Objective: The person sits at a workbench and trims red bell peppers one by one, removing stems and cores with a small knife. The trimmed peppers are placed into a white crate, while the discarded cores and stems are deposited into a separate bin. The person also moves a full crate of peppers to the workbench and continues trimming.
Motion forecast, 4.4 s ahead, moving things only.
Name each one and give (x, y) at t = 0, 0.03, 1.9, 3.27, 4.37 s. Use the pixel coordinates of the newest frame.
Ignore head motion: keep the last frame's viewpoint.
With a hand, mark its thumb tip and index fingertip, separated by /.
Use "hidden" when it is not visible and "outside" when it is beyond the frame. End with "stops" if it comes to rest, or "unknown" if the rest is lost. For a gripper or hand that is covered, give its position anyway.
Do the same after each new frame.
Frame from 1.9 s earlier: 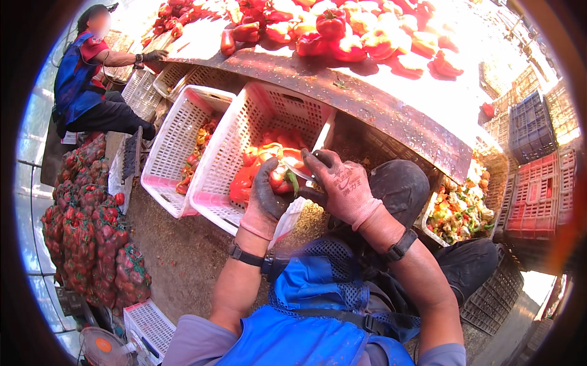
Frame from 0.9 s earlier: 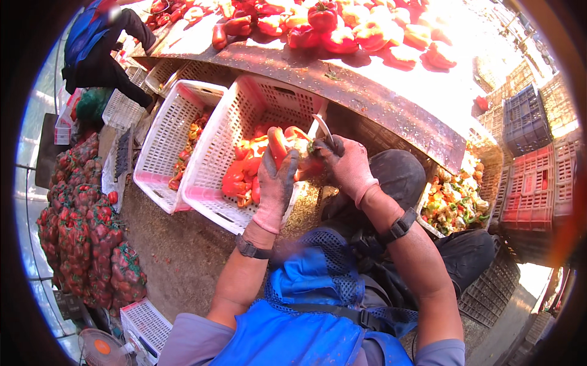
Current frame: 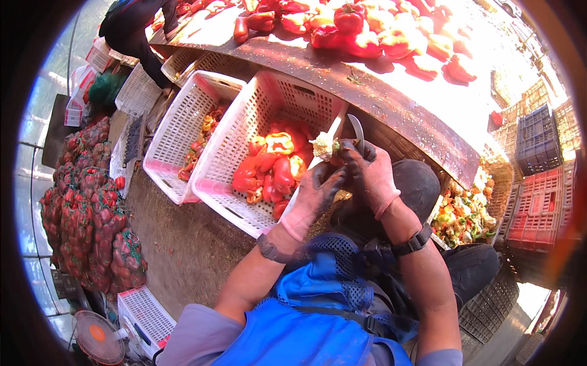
small curved knife: (359, 135) (360, 136) (496, 194) (450, 185) (484, 175)
red bell pepper: (349, 17) (349, 17) (349, 12) (484, 149) (490, 178)
left hand: (333, 173)/(335, 163) (338, 170)/(341, 163) (357, 26)/(332, 7) (463, 158)/(461, 120) (474, 176)/(474, 160)
right hand: (345, 146)/(341, 151) (346, 146)/(341, 151) (491, 197)/(487, 200) (445, 192)/(443, 191) (470, 188)/(465, 170)

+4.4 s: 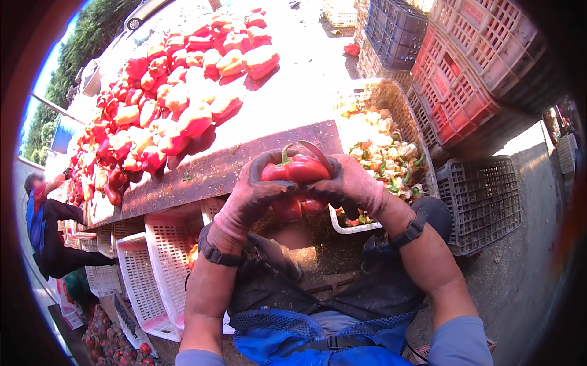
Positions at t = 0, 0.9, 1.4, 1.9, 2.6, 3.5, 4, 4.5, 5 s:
small curved knife: (321, 157) (332, 138) (314, 122) (157, 195) (191, 242) (191, 251) (188, 249) (346, 101) (369, 151)
red bell pepper: (296, 181) (289, 167) (263, 158) (185, 256) (217, 248) (217, 259) (213, 255) (191, 248) hidden
left hand: (291, 187)/(298, 157) (273, 158)/(276, 146) (223, 154)/(230, 148) (168, 269)/(160, 263) (211, 258)/(172, 256) (186, 277)/(183, 253) (194, 261)/(184, 251) (178, 228)/(159, 231) (200, 130)/(190, 105)
right hand: (310, 192)/(300, 172) (308, 161)/(306, 157) (282, 145)/(285, 147) (149, 227)/(162, 202) (186, 261)/(205, 261) (197, 270)/(201, 265) (193, 269)/(192, 254) (327, 113)/(339, 113) (366, 164)/(369, 156)

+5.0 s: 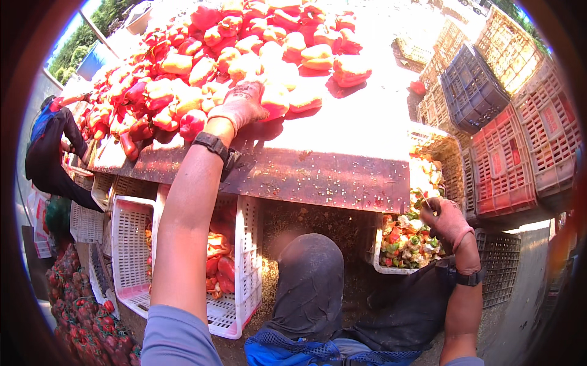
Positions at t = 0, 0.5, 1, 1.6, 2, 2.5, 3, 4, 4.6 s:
small curved knife: (427, 203) (423, 188) (426, 187) (406, 211) (428, 195) (422, 191) (435, 195) (448, 180) (402, 193)
large red bell pepper: (269, 102) (281, 111) (403, 179) (398, 181) (388, 173) (405, 202) (412, 211) (394, 182) (412, 183)
left hand: (266, 115)/(262, 82) (291, 119)/(266, 99) (392, 202)/(387, 151) (399, 180)/(372, 160) (377, 160)/(369, 154) (405, 194)/(400, 183) (404, 200)/(402, 186) (375, 196)/(375, 175) (396, 183)/(406, 187)
right hand: (422, 215)/(424, 207) (424, 195)/(416, 201) (426, 204)/(410, 203) (404, 217)/(396, 216) (418, 208)/(408, 202) (405, 209)/(407, 166) (422, 219)/(406, 185) (421, 190)/(432, 173) (388, 211)/(397, 180)

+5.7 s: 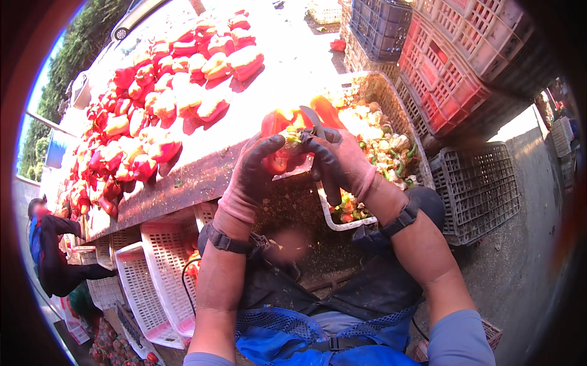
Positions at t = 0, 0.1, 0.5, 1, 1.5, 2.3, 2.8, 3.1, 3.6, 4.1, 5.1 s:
small curved knife: (316, 126) (324, 123) (399, 103) (342, 128) (337, 118) (333, 124) (330, 127) (330, 130) (342, 134) (321, 146) (304, 142)
large red bell pepper: (295, 135) (293, 133) (302, 125) (304, 137) (305, 142) (302, 148) (304, 148) (304, 152) (186, 168) (175, 250) hidden
left hand: (298, 171)/(288, 141) (296, 166)/(284, 138) (298, 154)/(283, 118) (299, 141)/(292, 121) (284, 145)/(280, 129) (261, 158)/(257, 142) (305, 154)/(302, 129) (307, 157)/(304, 139) (186, 171)/(175, 152) (187, 260)/(174, 250) (181, 146)/(159, 138)
right hand: (302, 136)/(298, 143) (310, 133)/(304, 140) (390, 96)/(382, 109) (317, 156)/(322, 118) (329, 146)/(337, 133) (348, 145)/(352, 137) (316, 153)/(318, 146) (317, 148)/(315, 147) (329, 118)/(317, 130) (305, 140)/(303, 154) (294, 141)/(289, 152)

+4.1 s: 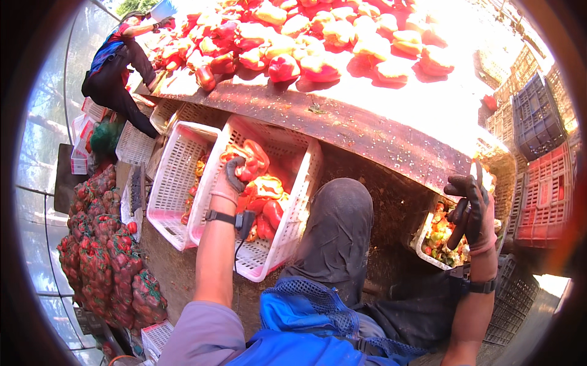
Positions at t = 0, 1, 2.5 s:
small curved knife: (475, 190) (466, 175) (472, 163)
red bell pepper: (321, 68) (323, 73) (461, 133)
left hand: (253, 177)/(246, 160) (337, 79)/(318, 55) (451, 164)/(464, 94)
right hand: (473, 177)/(454, 181) (463, 169)/(446, 170) (471, 178)/(460, 169)

